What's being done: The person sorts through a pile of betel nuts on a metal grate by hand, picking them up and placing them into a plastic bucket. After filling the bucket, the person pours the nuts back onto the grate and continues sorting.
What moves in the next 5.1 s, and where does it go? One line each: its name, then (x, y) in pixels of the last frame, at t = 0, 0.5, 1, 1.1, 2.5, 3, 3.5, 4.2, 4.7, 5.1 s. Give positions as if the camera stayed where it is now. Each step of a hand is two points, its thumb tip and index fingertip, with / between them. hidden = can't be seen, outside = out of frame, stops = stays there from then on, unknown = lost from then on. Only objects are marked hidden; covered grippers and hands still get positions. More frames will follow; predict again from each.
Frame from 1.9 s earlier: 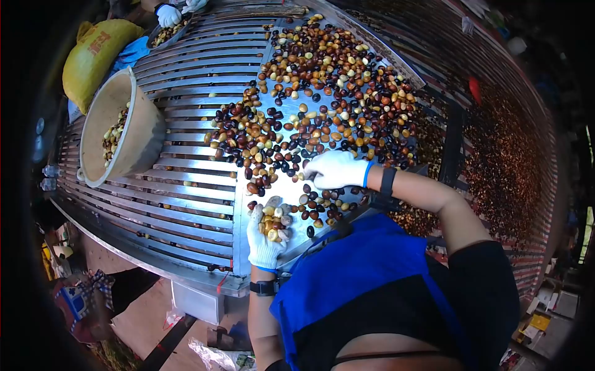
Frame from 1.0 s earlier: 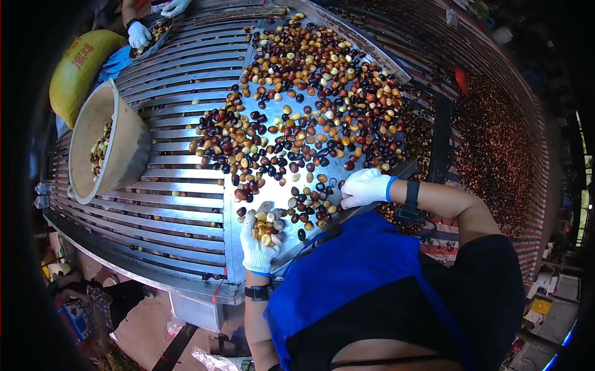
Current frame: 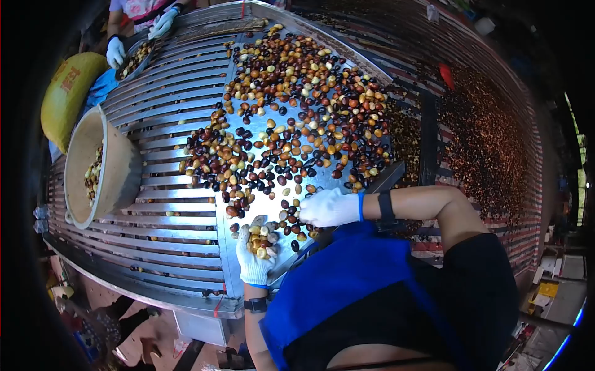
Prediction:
handful of pale betel nuts: (261, 241) (262, 242) (263, 240) (263, 243) (254, 243) (250, 239) (227, 257) (138, 218) hidden hidden
left hand: (243, 225)/(257, 223) (244, 225)/(258, 224) (245, 224)/(259, 222) (245, 225)/(259, 223) (233, 231)/(249, 218) (228, 233)/(243, 217) (219, 234)/(229, 225) (116, 223)/(117, 199) (135, 192)/(135, 185) (222, 221)/(220, 215)
right hand: (313, 220)/(312, 218) (318, 206)/(315, 205) (378, 130)/(370, 128) (360, 136)/(352, 134) (266, 189)/(269, 186) (268, 201)/(269, 197) (225, 275)/(207, 263) (267, 159)/(258, 147) (267, 169)/(262, 161) (239, 189)/(235, 187)

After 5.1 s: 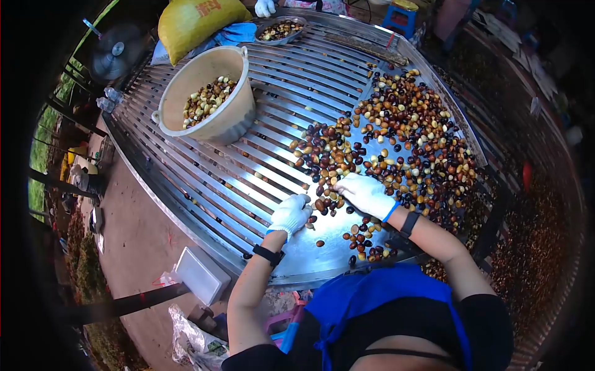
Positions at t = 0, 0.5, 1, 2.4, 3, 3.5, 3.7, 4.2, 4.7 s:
small handful of brownish betel nuts: hidden hidden hidden hidden (415, 191) (408, 178) (405, 173) (397, 160) (398, 159)
left hand: (308, 208)/(307, 202) (317, 226)/(311, 223) (329, 195)/(327, 197) (322, 172)/(330, 165) (374, 197)/(377, 183) (358, 186)/(358, 178) (336, 171)/(334, 162) (338, 153)/(336, 135) (300, 133)/(298, 125)
right hand: (342, 191)/(338, 188) (346, 207)/(345, 201) (381, 211)/(376, 208) (338, 231)/(337, 228) (416, 186)/(409, 177) (398, 165)/(400, 163) (400, 173)/(402, 170) (401, 147)/(395, 145) (368, 135)/(363, 132)

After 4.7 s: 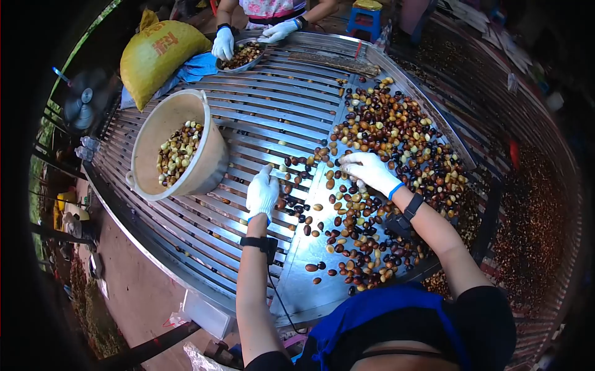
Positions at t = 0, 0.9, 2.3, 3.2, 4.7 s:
left hand: (277, 176)/(273, 166) (319, 152)/(319, 147) (277, 213)/(277, 210) (331, 203)/(327, 202) (320, 232)/(318, 228)
right hand: (348, 168)/(343, 164) (387, 172)/(377, 170) (382, 164)/(373, 159) (352, 214)/(344, 208) (358, 217)/(356, 213)

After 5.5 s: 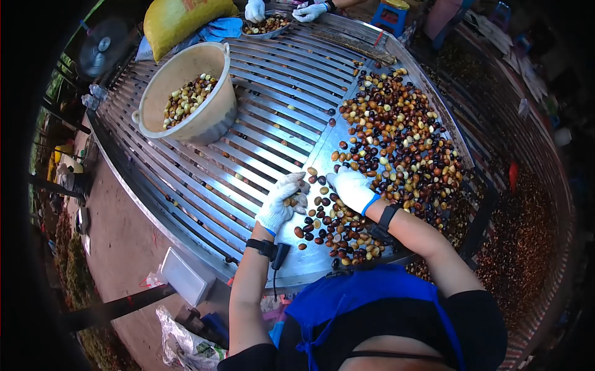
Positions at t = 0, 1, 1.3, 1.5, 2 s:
left hand: (296, 187)/(305, 180) (335, 210)/(336, 205) (334, 206)/(333, 202) (340, 203)/(344, 204) (296, 187)/(310, 182)
right hand: (337, 185)/(335, 182) (389, 167)/(378, 169) (390, 170)/(382, 168) (393, 170)/(384, 169) (301, 231)/(300, 218)

